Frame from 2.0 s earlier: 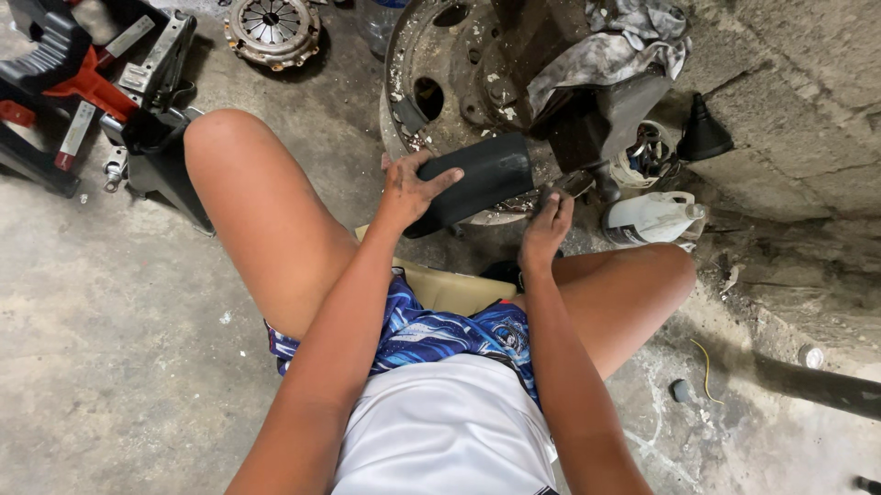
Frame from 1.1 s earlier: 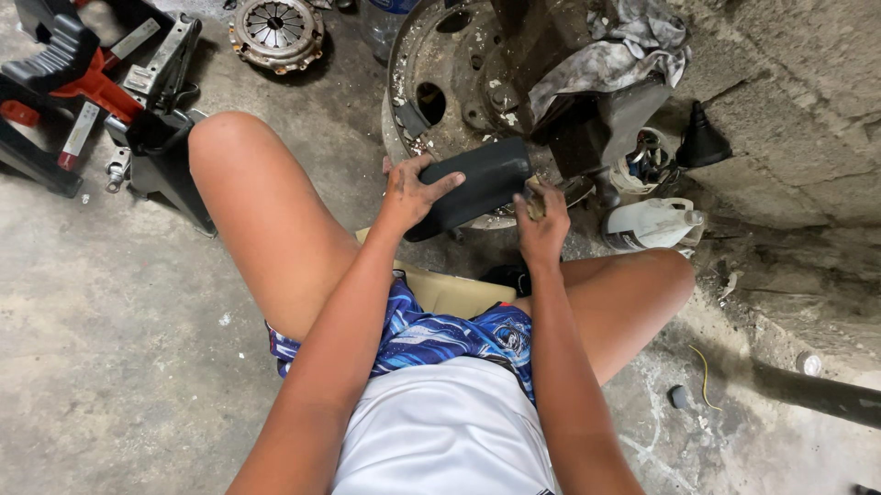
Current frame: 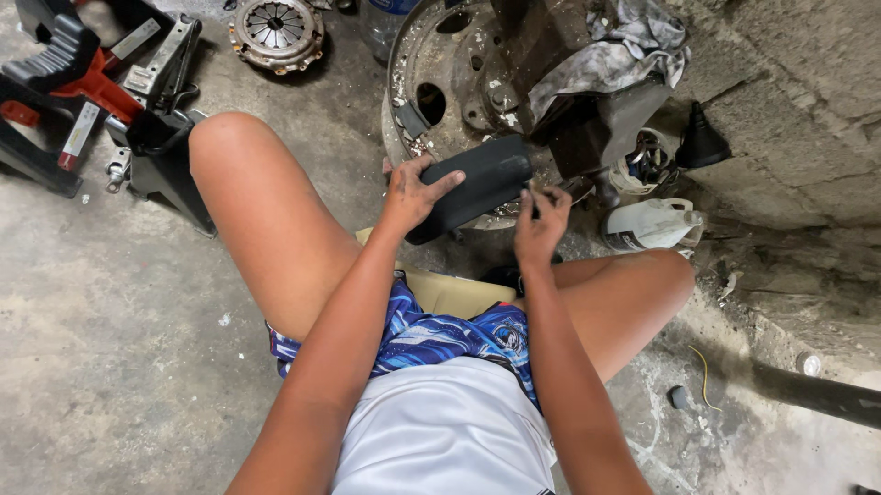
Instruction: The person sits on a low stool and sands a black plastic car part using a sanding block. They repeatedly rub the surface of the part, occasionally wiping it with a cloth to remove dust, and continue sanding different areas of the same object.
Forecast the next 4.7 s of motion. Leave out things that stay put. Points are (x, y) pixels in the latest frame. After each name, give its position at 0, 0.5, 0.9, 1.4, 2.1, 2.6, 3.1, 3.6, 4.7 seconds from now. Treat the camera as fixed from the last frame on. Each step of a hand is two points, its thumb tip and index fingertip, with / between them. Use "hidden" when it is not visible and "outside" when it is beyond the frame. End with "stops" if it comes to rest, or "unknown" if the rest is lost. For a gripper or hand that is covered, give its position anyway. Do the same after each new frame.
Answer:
small yellowish sanding block: (533, 191) (522, 187) (454, 216) (483, 196) (526, 166) (524, 164) (505, 168) (502, 170) (527, 200)
left hand: (462, 174)/(444, 178) (456, 173)/(433, 165) (457, 170)/(436, 163) (463, 186)/(445, 184) (471, 215)/(454, 193) (468, 219)/(457, 197) (464, 218)/(450, 196) (467, 218)/(455, 194) (466, 203)/(443, 180)
right hand: (524, 193)/(530, 184) (510, 195)/(511, 188) (460, 231)/(456, 218) (475, 214)/(474, 192) (514, 179)/(518, 164) (513, 178)/(515, 167) (497, 185)/(500, 170) (495, 186)/(499, 171) (512, 198)/(513, 199)

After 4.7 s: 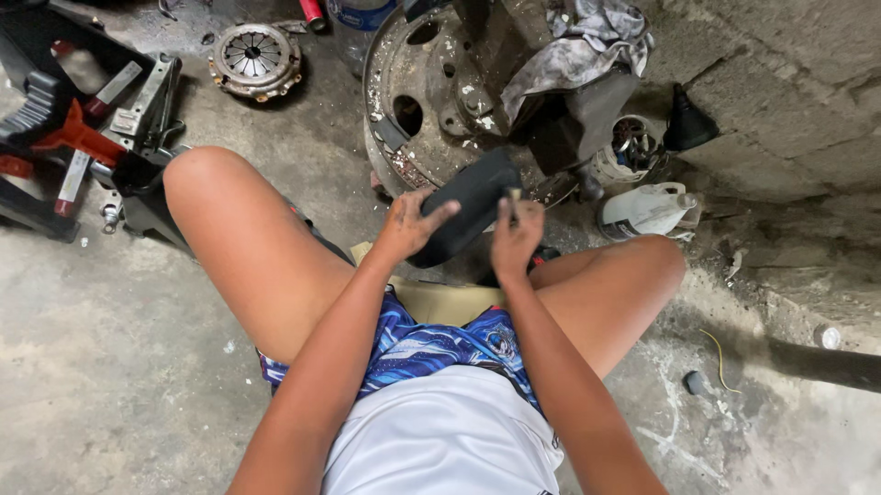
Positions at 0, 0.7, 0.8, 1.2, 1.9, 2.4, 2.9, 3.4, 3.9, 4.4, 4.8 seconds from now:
black plastic car part: (464, 205) (471, 206) (472, 200) (474, 208) (479, 210) (480, 214) (472, 201) (479, 201) (479, 217) (477, 199) (473, 204)
small yellowish sanding block: (515, 199) (520, 186) (520, 184) (523, 176) (490, 189) (518, 169) (464, 194) (470, 196) (516, 150) (450, 208) (512, 149)
left hand: (455, 208)/(430, 188) (463, 244)/(456, 201) (461, 238)/(460, 197) (469, 235)/(458, 203) (466, 261)/(459, 211) (470, 260)/(466, 210) (457, 252)/(456, 208) (468, 254)/(476, 219) (465, 268)/(469, 224) (458, 241)/(458, 215) (477, 239)/(448, 204)
right hand: (500, 199)/(501, 200) (467, 219)/(461, 200) (456, 225)/(448, 210) (510, 192)/(515, 180) (488, 207)/(486, 191) (519, 181)/(521, 171) (460, 210)/(462, 200) (462, 212)/(463, 194) (507, 158)/(511, 145) (447, 230)/(447, 214) (503, 158)/(509, 145)

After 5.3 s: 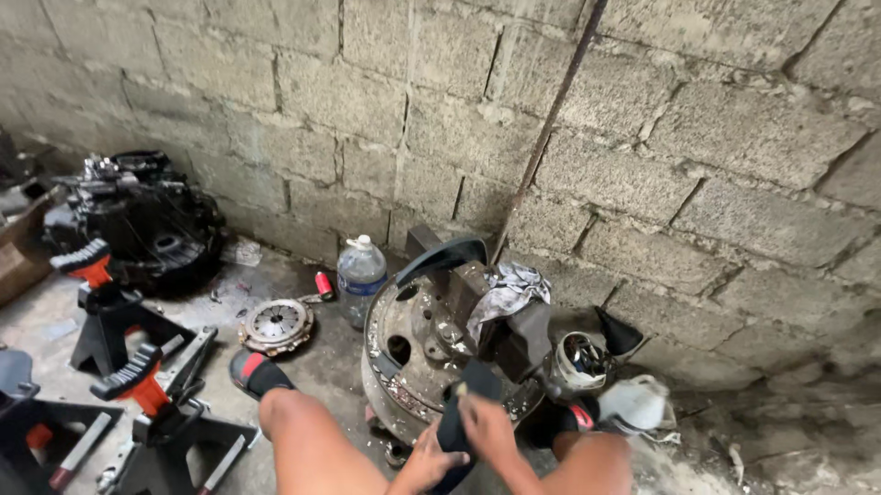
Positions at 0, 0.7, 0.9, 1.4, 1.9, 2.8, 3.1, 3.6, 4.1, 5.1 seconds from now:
black plastic car part: (461, 415) (457, 402) (450, 416) (461, 410) (451, 406) (478, 379) (507, 364) (500, 373) (486, 374) (443, 382)
small yellowish sanding block: (461, 392) (444, 400) (474, 366) (482, 395) (469, 425) (557, 290) (476, 402) (533, 363) (518, 358) (490, 349)
left hand: (472, 460)/(461, 409) (457, 442)/(446, 413) (461, 448)/(452, 415) (472, 449)/(449, 411) (462, 441)/(454, 414) (453, 484)/(466, 458) (483, 479)/(501, 441) (477, 470)/(497, 446) (462, 484)/(480, 459) (414, 473)/(409, 466)
right hand: (461, 406)/(467, 406) (447, 412)/(447, 401) (469, 362)/(474, 357) (477, 405)/(479, 401) (467, 436)/(467, 423) (552, 305)/(538, 289) (508, 376)/(488, 354) (533, 373)/(539, 377) (543, 370)/(522, 357) (495, 384)/(479, 360)

